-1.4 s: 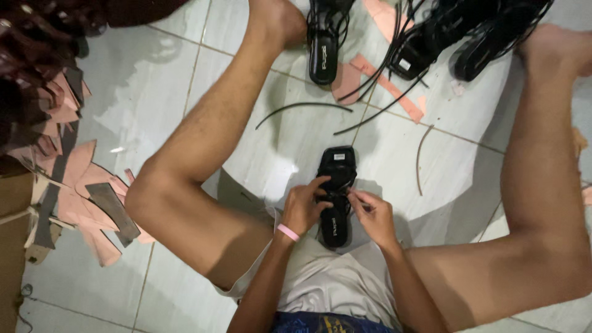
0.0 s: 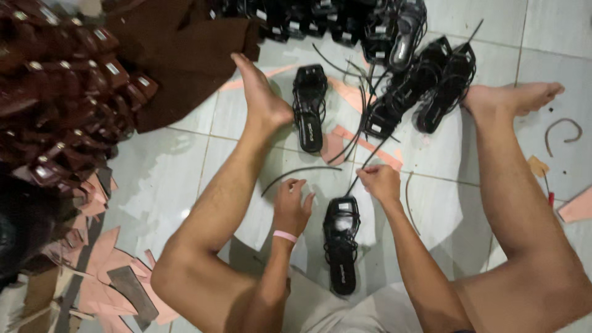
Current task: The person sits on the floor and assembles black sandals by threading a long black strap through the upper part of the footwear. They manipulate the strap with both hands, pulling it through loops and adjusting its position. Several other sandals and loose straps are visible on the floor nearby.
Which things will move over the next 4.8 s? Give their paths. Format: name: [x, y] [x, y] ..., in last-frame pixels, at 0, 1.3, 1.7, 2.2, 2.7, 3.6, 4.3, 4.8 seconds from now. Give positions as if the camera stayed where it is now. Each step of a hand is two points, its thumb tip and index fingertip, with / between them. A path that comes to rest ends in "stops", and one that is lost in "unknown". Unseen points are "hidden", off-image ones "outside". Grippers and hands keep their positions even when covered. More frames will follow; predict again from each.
long thin black strap: [368, 160] [375, 180] [389, 160] [367, 156] [352, 157] [375, 234] [379, 237] [373, 238]
left hand: [313, 195]/[304, 180] [331, 204]/[331, 199] [348, 212]/[340, 195] [336, 217]/[343, 203] [342, 227]/[349, 222] [342, 210]/[339, 206] [346, 213]/[349, 209] [344, 207]/[343, 205]
right hand: [359, 173]/[365, 177] [392, 193]/[401, 180] [360, 188]/[358, 190] [350, 191]/[351, 191] [344, 194]/[345, 193] [352, 204]/[346, 204] [356, 210]/[353, 199] [355, 217]/[354, 207]

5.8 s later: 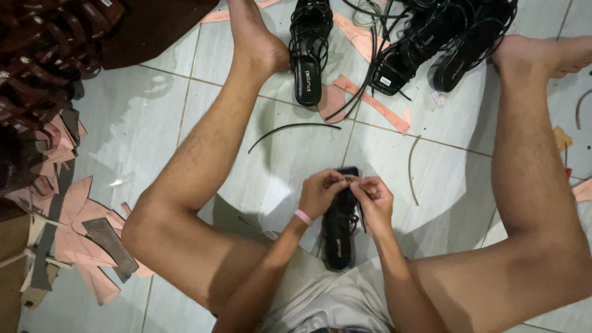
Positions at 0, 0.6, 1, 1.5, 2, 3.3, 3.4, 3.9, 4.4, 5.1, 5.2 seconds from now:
black strappy sandal: [340, 219] [346, 165] [354, 160] [374, 159] [374, 154] [379, 154] [379, 154] [387, 148] [379, 155] [385, 150] [381, 154]
long thin black strap: [360, 209] [369, 158] [375, 125] [391, 130] [395, 139] [401, 147] [405, 143] [406, 124] [402, 130] stops
left hand: [344, 183]/[343, 181] [335, 119]/[332, 119] [349, 125]/[347, 125] [377, 141]/[377, 135] [373, 132]/[370, 132] [381, 132]/[379, 130] [380, 134]/[379, 132] [389, 139]/[389, 134] [378, 137]/[376, 134] [385, 127]/[383, 126] [381, 131]/[378, 130]
right hand: [354, 187]/[358, 183] [347, 119]/[350, 115] [378, 127]/[369, 124] [403, 124]/[399, 114] [411, 132]/[405, 120] [428, 173]/[427, 169] [433, 165]/[432, 160] [424, 133]/[420, 128] [429, 140]/[428, 133] [419, 142]/[416, 134] [419, 137]/[417, 129]

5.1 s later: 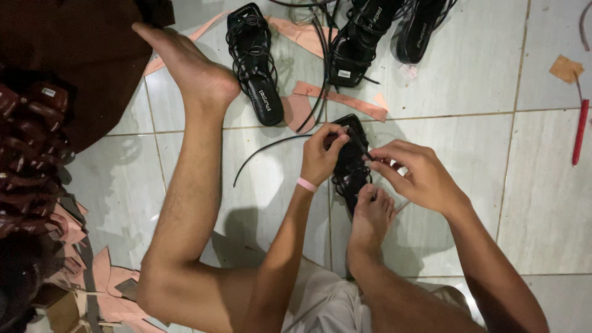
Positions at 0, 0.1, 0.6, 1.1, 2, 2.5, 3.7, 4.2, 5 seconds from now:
black strappy sandal: [352, 163] [351, 163] [350, 161] [350, 158] [351, 152] [352, 152] [352, 151] [353, 150] [353, 166]
long thin black strap: [359, 143] [359, 139] [358, 157] [335, 154] [333, 154] [333, 154] [333, 154] [336, 154] [342, 142]
left hand: [345, 135]/[343, 134] [344, 137]/[341, 135] [341, 133]/[339, 133] [338, 136]/[336, 136] [338, 135]/[334, 136] [339, 137]/[336, 137] [336, 138]/[333, 140] [336, 139]/[334, 142] [338, 137]/[338, 137]
right hand: [375, 166]/[372, 154] [374, 159]/[372, 148] [383, 190]/[380, 179] [338, 174]/[334, 170] [333, 171]/[336, 173] [334, 172]/[338, 174] [333, 172]/[339, 175] [338, 168]/[341, 171] [346, 146]/[349, 138]

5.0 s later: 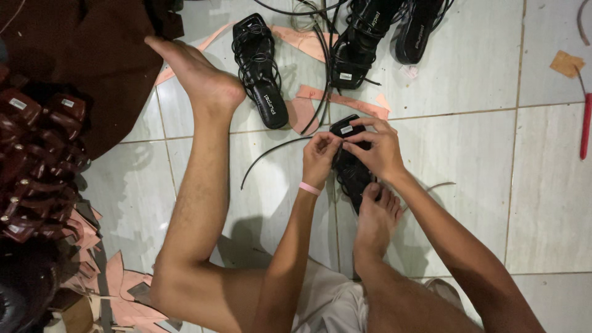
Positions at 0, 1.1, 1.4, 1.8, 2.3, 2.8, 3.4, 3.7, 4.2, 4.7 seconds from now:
long thin black strap: [342, 142] [378, 161] [381, 154] [382, 151] [386, 146] [376, 160] [382, 151] [383, 142] [386, 149] [361, 153]
left hand: [339, 138]/[338, 138] [339, 135]/[337, 135] [351, 146]/[340, 123] [352, 144]/[349, 130] [351, 148]/[348, 131] [340, 140]/[343, 135] [347, 146]/[345, 133] [341, 143]/[342, 132] [348, 148]/[347, 134] [343, 148]/[338, 135]
right hand: [346, 147]/[349, 139] [422, 183]/[422, 183] [429, 169]/[428, 170] [433, 162]/[425, 152] [374, 147]/[364, 148] [369, 162]/[362, 162] [371, 147]/[361, 146] [387, 139]/[387, 123] [390, 146]/[392, 129] [368, 141]/[363, 132]

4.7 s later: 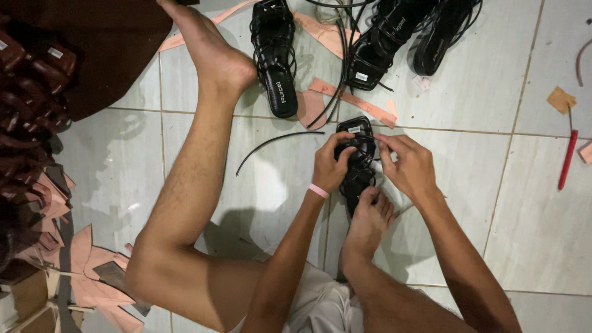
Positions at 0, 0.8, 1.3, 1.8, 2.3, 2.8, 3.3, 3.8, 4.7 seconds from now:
long thin black strap: [376, 154] [360, 147] hidden hidden hidden hidden hidden hidden hidden
left hand: [352, 148]/[349, 135] [353, 146]/[353, 135] [348, 144]/[346, 128] [345, 142]/[347, 135] [335, 138]/[334, 137] [350, 145]/[351, 134] [349, 139]/[353, 132] [340, 137]/[342, 131] [350, 162]/[349, 155]
right hand: [381, 144]/[377, 135] [372, 153]/[363, 141] [367, 144]/[364, 134] [368, 143]/[356, 133] [350, 158]/[354, 130] [369, 141]/[362, 136] [368, 139]/[363, 133] [354, 146]/[354, 131] [357, 151]/[356, 135]

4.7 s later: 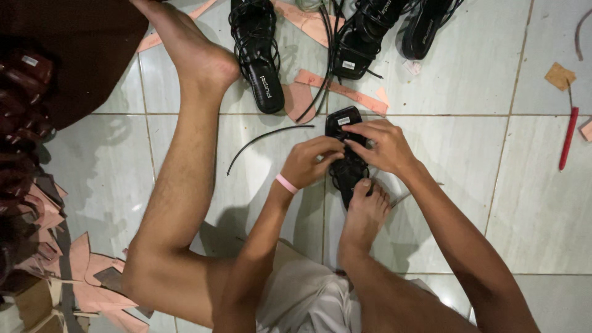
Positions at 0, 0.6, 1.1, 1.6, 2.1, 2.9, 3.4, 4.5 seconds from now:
left hand: [341, 155]/[340, 148] [338, 143]/[339, 138] [340, 145]/[336, 127] [341, 142]/[340, 135] [341, 146]/[356, 123] [339, 140]/[339, 138] [349, 142]/[345, 121] [348, 143]/[345, 131]
right hand: [348, 143]/[346, 128] [349, 143]/[347, 128] [357, 147]/[350, 122] [361, 135]/[354, 126] [360, 136]/[358, 129] [358, 136]/[351, 129] [361, 133]/[353, 124] [360, 129]/[353, 124]

